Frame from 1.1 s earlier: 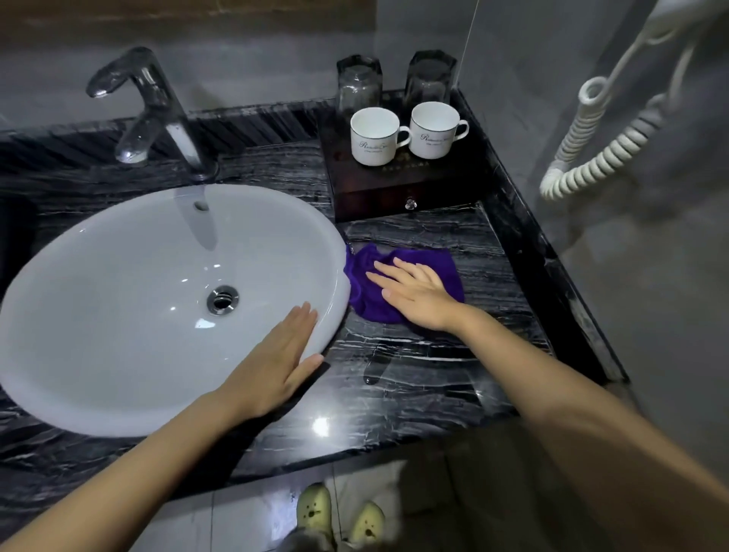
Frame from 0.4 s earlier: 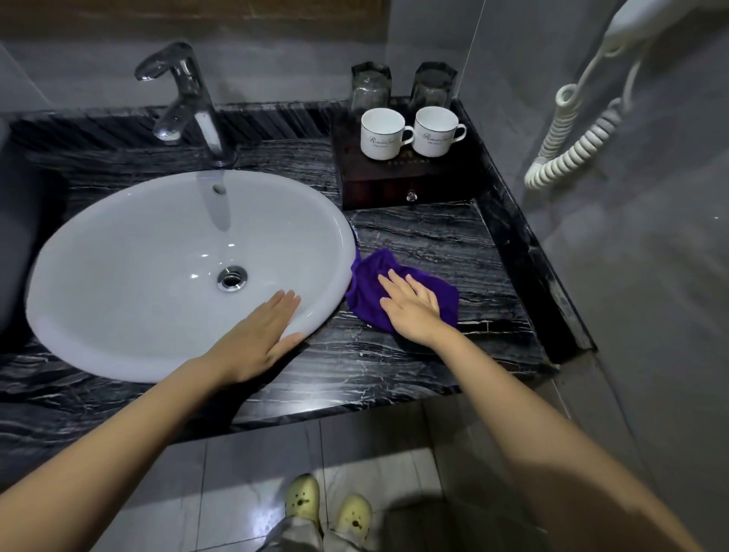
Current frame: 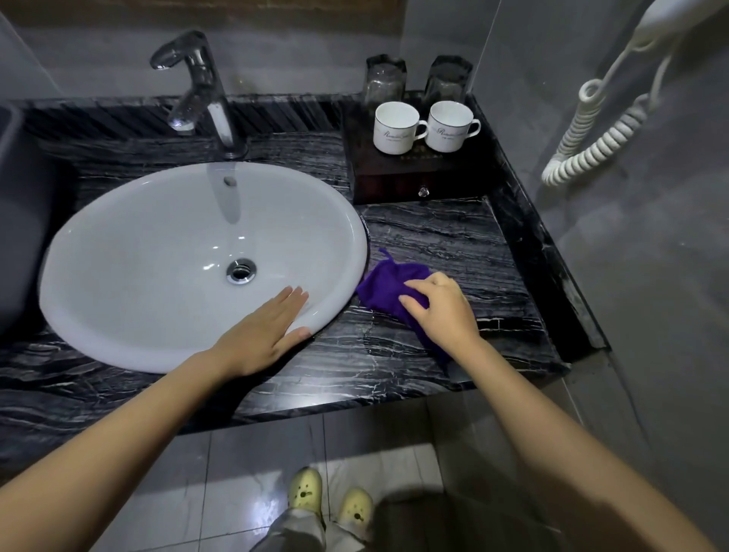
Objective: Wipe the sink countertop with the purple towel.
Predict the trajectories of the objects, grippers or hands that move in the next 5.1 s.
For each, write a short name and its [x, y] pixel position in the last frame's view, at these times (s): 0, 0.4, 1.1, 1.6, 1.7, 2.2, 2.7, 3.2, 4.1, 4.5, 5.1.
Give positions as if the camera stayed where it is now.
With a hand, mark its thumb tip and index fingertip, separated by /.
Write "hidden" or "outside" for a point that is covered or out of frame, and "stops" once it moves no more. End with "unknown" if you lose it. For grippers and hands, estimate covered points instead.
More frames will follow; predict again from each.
purple towel: [399, 296] [380, 334] [383, 331] [430, 259] [430, 246] [428, 293] [352, 346] [412, 330] [302, 371] [222, 397] [89, 396]
left hand: [310, 331]/[307, 289] [310, 329]/[305, 287] [316, 334]/[307, 291] [313, 335]/[308, 288] [315, 335]/[309, 286] [314, 332]/[311, 287] [303, 327]/[297, 288] [281, 347]/[270, 309] [135, 382]/[124, 343] [12, 452]/outside outside
right hand: [401, 295]/[406, 281] [357, 327]/[379, 287] [356, 325]/[367, 304] [420, 228]/[435, 218] [421, 234]/[440, 217] [398, 286]/[414, 255] [307, 352]/[338, 304] [429, 295]/[430, 288] [269, 391]/[279, 361] [181, 419]/[203, 385] [45, 431]/[60, 390]

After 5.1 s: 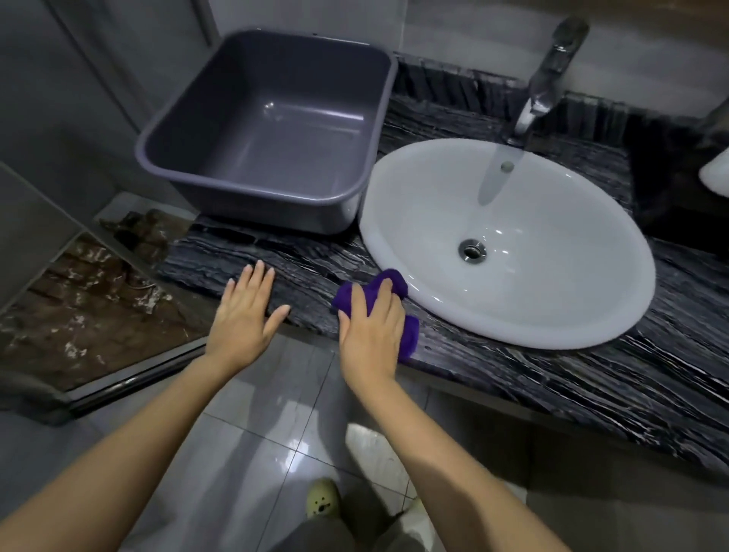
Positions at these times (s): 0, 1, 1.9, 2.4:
purple towel: [377, 311] [304, 274] [297, 287] [306, 288]
left hand: [289, 305]/[268, 272] [278, 273]/[273, 257] [281, 306]/[278, 268] [273, 307]/[277, 263]
right hand: [341, 324]/[358, 297] [331, 260]/[355, 206] [323, 306]/[320, 268] [339, 319]/[334, 281]

